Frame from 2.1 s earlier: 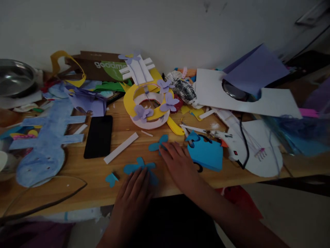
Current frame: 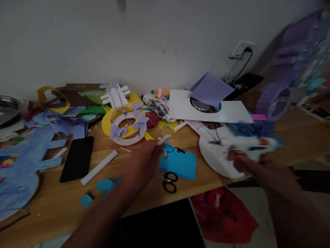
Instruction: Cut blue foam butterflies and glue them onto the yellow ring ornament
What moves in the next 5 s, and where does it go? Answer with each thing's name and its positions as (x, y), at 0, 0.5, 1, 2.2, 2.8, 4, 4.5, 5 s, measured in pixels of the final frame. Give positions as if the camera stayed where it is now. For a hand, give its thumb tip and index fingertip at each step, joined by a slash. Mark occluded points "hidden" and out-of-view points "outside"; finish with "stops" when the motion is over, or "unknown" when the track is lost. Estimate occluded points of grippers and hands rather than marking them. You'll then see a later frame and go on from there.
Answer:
white hot glue gun: (246, 147) (193, 178) (197, 157) (162, 160) (163, 161) (165, 162) (192, 145) (188, 158)
white glue stick: (164, 139) (164, 147) stops
right hand: (236, 154)/(250, 173) (192, 188)/(183, 183) (191, 163)/(189, 159) (160, 165)/(159, 159) (162, 167)/(159, 159) (163, 169)/(165, 165) (188, 149)/(194, 162) (183, 164)/(182, 161)

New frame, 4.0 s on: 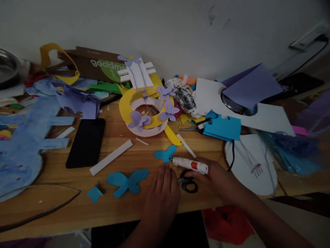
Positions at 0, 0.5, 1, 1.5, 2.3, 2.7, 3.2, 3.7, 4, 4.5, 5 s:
large blue foam butterfly: (127, 183) (127, 183) (129, 180) (151, 174) (150, 176) (150, 176) (150, 176) (144, 182) (143, 196) (138, 195) (143, 225)
white hot glue gun: (191, 165) (225, 150) (224, 167) (180, 175) (167, 178) (168, 173) (169, 173) (204, 157) (222, 150) (212, 149) (212, 149)
left hand: (175, 183)/(174, 170) (166, 187)/(171, 175) (130, 213)/(137, 191) (164, 208)/(155, 182) (165, 209)/(155, 184) (165, 209)/(155, 183) (166, 210)/(155, 183) (150, 217)/(149, 193) (130, 225)/(141, 207) (125, 225)/(128, 212) (125, 101)/(127, 103)
right hand: (187, 172)/(186, 167) (219, 153)/(220, 168) (216, 172)/(210, 166) (181, 189)/(174, 174) (168, 191)/(167, 176) (168, 186)/(167, 172) (169, 184)/(169, 172) unknown

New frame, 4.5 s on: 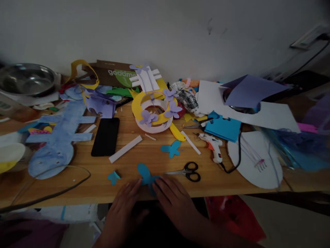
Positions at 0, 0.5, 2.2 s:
large blue foam butterfly: (148, 179) (153, 197) (182, 141)
yellow ring ornament with white neck and purple butterflies: (153, 111) (152, 111) (157, 120)
left hand: (139, 201)/(141, 190) (137, 102)/(138, 103) (138, 127)/(129, 122)
right hand: (162, 201)/(154, 189) (171, 213)/(161, 208) (207, 137)/(202, 134)

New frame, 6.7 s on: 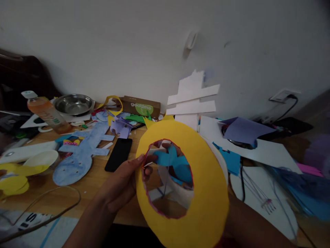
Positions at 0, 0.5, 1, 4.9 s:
large blue foam butterfly: (173, 160) (172, 148) hidden hidden
yellow ring ornament with white neck and purple butterflies: (180, 180) (179, 169) (177, 168) (171, 181)
left hand: (147, 157)/(154, 157) (149, 150)/(153, 153) (155, 157)/(150, 177) (136, 173)/(134, 174)

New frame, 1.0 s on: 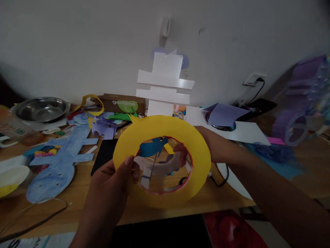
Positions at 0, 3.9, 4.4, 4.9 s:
yellow ring ornament with white neck and purple butterflies: (162, 161) (159, 175) (147, 222) (143, 215)
left hand: (135, 155)/(134, 176) (119, 174)/(118, 176) (105, 205)/(102, 199) (109, 200)/(106, 192)

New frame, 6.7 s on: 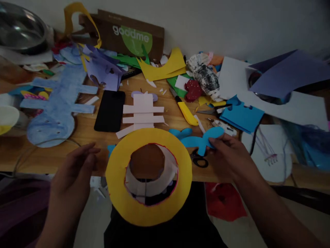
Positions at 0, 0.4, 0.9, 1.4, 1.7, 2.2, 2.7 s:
large blue foam butterfly: (184, 151) (177, 139) (164, 155) (159, 155) (157, 157) (158, 166) (152, 174)
yellow ring ornament with white neck and purple butterflies: (149, 176) (149, 176) (150, 176) (153, 174) (157, 178) (157, 185) (148, 188)
left hand: (95, 156)/(95, 144) (102, 156)/(103, 152) (128, 189)/(133, 185) (141, 189)/(147, 182) (145, 190)/(153, 186) (143, 196)/(150, 188) (142, 178)/(143, 172)

